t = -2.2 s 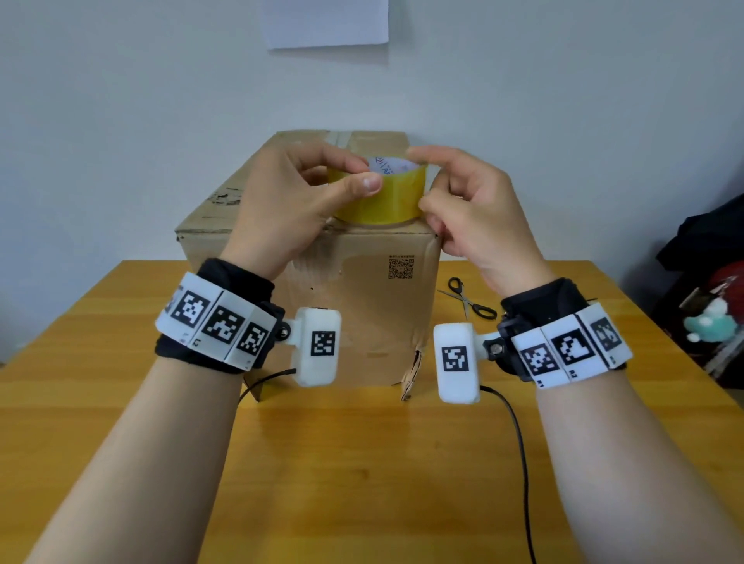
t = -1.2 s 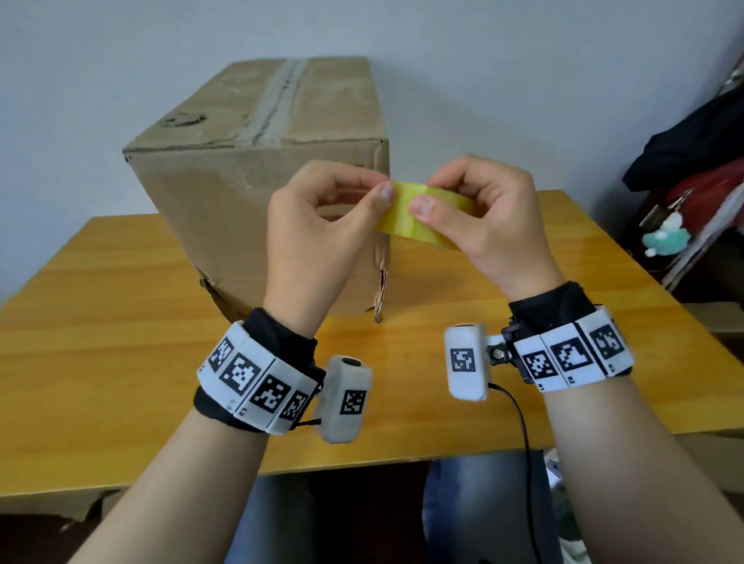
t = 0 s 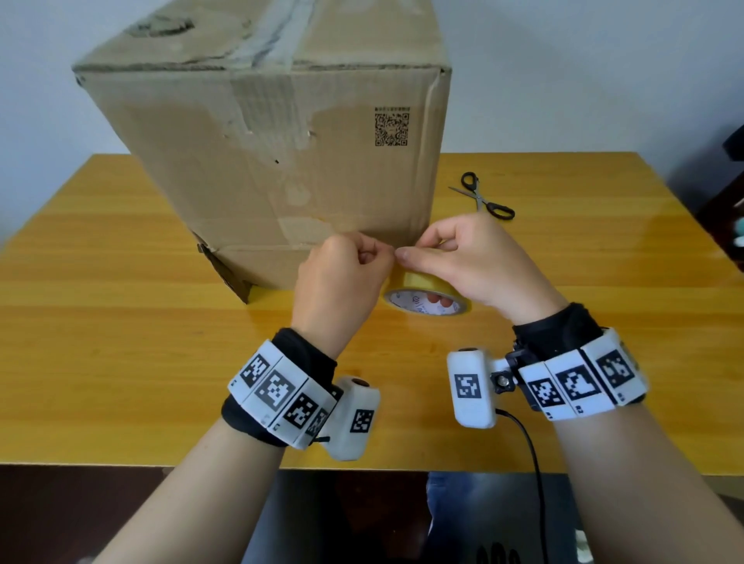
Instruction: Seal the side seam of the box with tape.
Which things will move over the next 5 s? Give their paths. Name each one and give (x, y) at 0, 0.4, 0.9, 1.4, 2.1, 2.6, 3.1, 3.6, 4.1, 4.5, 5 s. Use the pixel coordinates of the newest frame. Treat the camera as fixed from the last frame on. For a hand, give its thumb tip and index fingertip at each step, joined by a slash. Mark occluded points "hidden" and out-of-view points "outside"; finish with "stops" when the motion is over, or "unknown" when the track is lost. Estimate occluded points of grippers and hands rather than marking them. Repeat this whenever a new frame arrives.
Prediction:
yellow packing tape roll: (427, 288) (423, 298) (432, 298) (433, 302) (433, 308) (436, 309) (431, 306) (444, 309) (459, 308) (459, 310) (448, 325)
left hand: (386, 246)/(387, 265) (382, 257)/(382, 284) (396, 262)/(402, 259) (393, 270)/(403, 284) (387, 281)/(396, 293) (397, 283)/(393, 278) (390, 276)/(397, 280) (396, 280)/(404, 293) (395, 276)/(399, 299) (402, 278)/(405, 298) (394, 304)/(392, 315)
right hand: (392, 248)/(407, 265) (389, 252)/(404, 271) (405, 261)/(416, 274) (409, 280)/(413, 286) (408, 266)/(422, 286) (409, 277)/(421, 293) (423, 268)/(446, 303) (432, 264)/(480, 297) (434, 266)/(473, 297) (439, 269)/(485, 299) (431, 278)/(486, 302)

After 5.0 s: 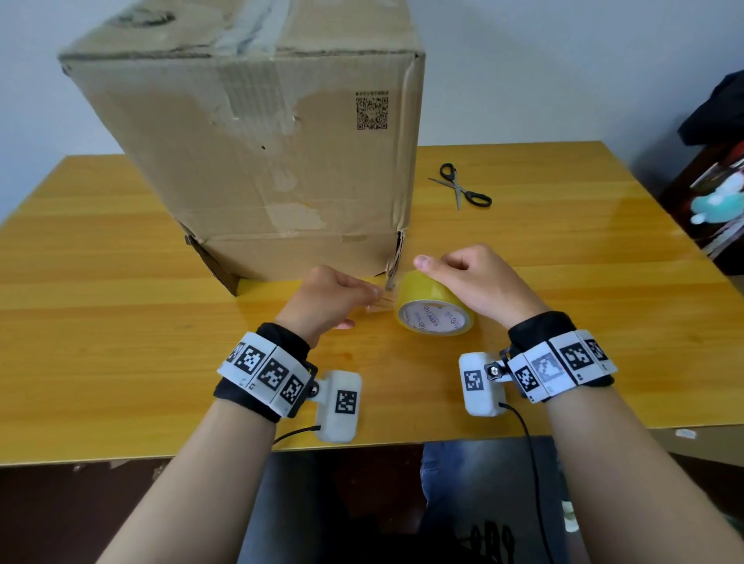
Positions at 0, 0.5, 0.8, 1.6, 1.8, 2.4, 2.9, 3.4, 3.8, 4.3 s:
yellow packing tape roll: (434, 302) (417, 308) (418, 286) (428, 293) (420, 271) (412, 215) (411, 156) (444, 103) (402, 144) (442, 117)
left hand: (381, 286)/(379, 298) (364, 280)/(368, 289) (353, 264)/(365, 276) (327, 254)/(339, 266) (296, 225)/(308, 241) (252, 161)/(271, 199) (77, 36)/(125, 68) (77, 0)/(132, 46) outside/(115, 27) outside/(99, 28)
right hand: (415, 259)/(467, 278) (412, 277)/(453, 304) (414, 255)/(454, 284) (402, 269)/(463, 288) (421, 240)/(453, 276) (375, 182)/(434, 221) (396, 110)/(447, 180) (385, 39)/(510, 96) (349, 79)/(404, 145) (397, 66)/(449, 122)

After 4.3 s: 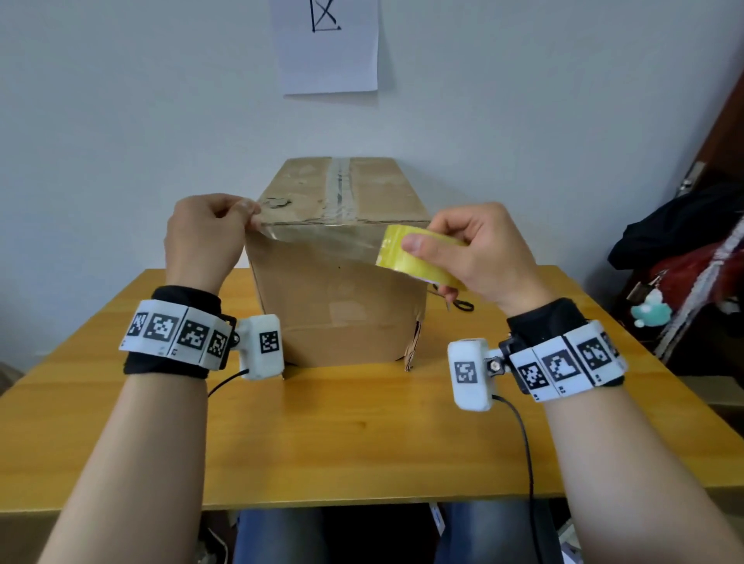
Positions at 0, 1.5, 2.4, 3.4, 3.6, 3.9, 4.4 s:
yellow packing tape roll: (423, 257) (442, 231) (417, 255) (491, 224) (490, 225) (478, 225) (469, 225)
left hand: (244, 202)/(263, 215) (223, 208)/(240, 218) (178, 201)/(202, 206) (239, 217)/(256, 217) (238, 217)/(254, 221) (237, 218)/(254, 221) (239, 251)/(229, 244)
right hand: (404, 239)/(427, 259) (411, 201)/(455, 232) (403, 226)/(427, 251) (470, 200)/(491, 224) (471, 201)/(489, 223) (462, 200)/(482, 225) (453, 202)/(472, 224)

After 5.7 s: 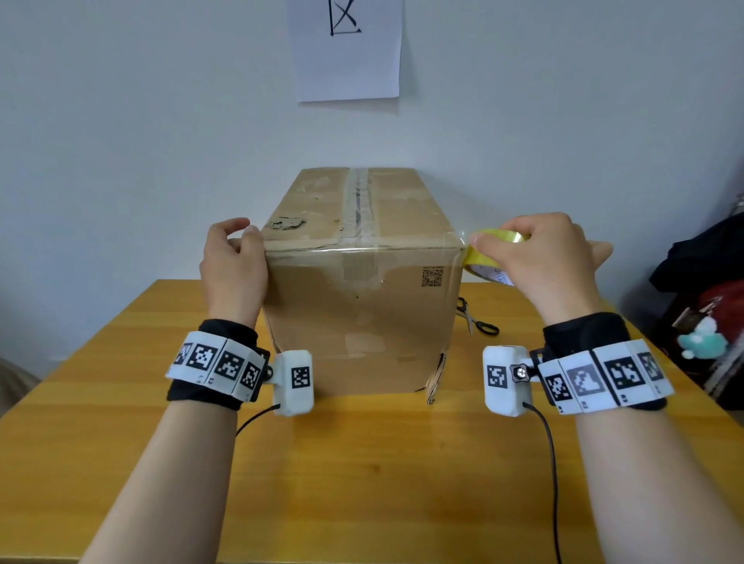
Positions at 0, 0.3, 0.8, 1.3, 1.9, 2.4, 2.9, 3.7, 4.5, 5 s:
left hand: (245, 227)/(245, 218) (282, 213)/(240, 215) (247, 220)/(239, 207) (332, 225)/(275, 216) (237, 224)/(249, 215) (397, 228)/(341, 217) (339, 216)/(336, 208) (375, 214)/(388, 217) (440, 218)/(420, 215) (473, 226)/(422, 232)
right hand: (483, 226)/(496, 247) (484, 227)/(501, 255) (484, 228)/(499, 256) (484, 228)/(499, 254) (486, 229)/(498, 254) (484, 231)/(503, 260) (487, 232)/(500, 259) (485, 233)/(505, 264) (484, 232)/(502, 265) (490, 232)/(507, 263)

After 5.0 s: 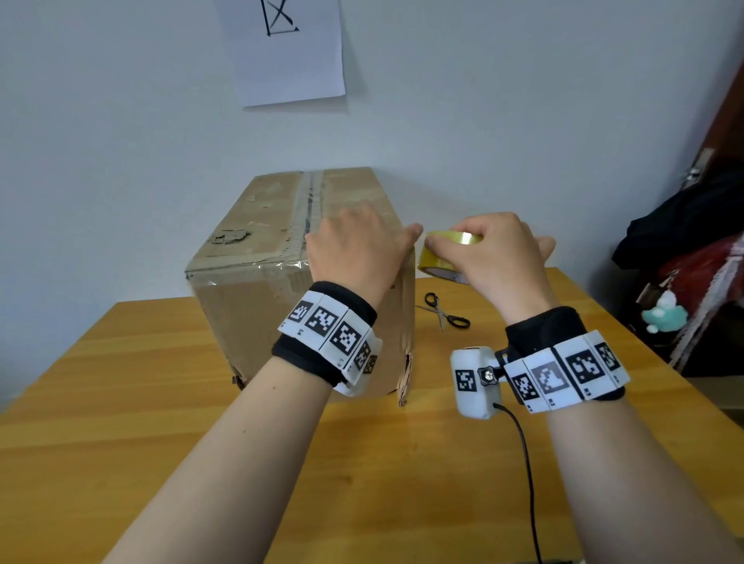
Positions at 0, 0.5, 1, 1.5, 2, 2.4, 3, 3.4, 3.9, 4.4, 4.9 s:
yellow packing tape roll: (450, 257) (440, 255) (442, 278) (429, 284) stops
left hand: (418, 223)/(370, 234) (408, 222)/(362, 235) (395, 268)/(367, 228) (390, 267)/(369, 225) (361, 256)/(357, 235) (337, 257)/(329, 237) (296, 261)/(287, 240) (288, 255)/(284, 243) (236, 268)/(219, 242) (281, 258)/(272, 240) (249, 264)/(253, 239)
right hand: (434, 228)/(455, 259) (416, 230)/(436, 244) (421, 236)/(422, 227) (397, 265)/(391, 227) (350, 238)/(350, 237) (354, 259)/(352, 236) (328, 251)/(335, 238) (277, 252)/(308, 258) (291, 260)/(318, 270) (310, 255)/(371, 249) (295, 262)/(358, 248)

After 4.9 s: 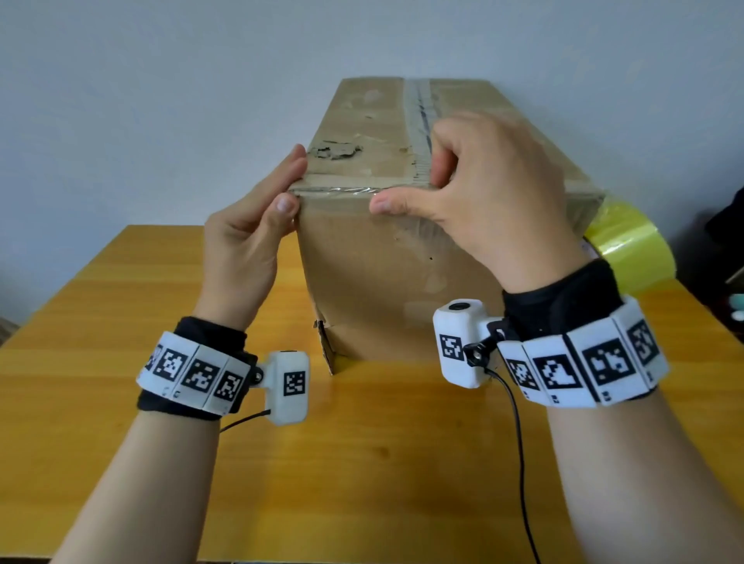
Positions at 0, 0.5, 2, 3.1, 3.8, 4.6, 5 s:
yellow packing tape roll: (628, 248) (628, 248) (628, 248) (628, 248) (628, 248) (584, 211) (593, 220)
left hand: (290, 196)/(294, 160) (292, 178)/(312, 180) (279, 132)/(315, 136) (428, 156)/(424, 179) (486, 180)/(433, 178) (485, 176)/(434, 174) (480, 177)/(434, 166)
right hand: (361, 199)/(448, 187) (363, 190)/(437, 187) (418, 168)/(416, 193) (454, 147)/(408, 152) (474, 186)/(509, 193) (485, 182)/(519, 207) (487, 202)/(506, 219)

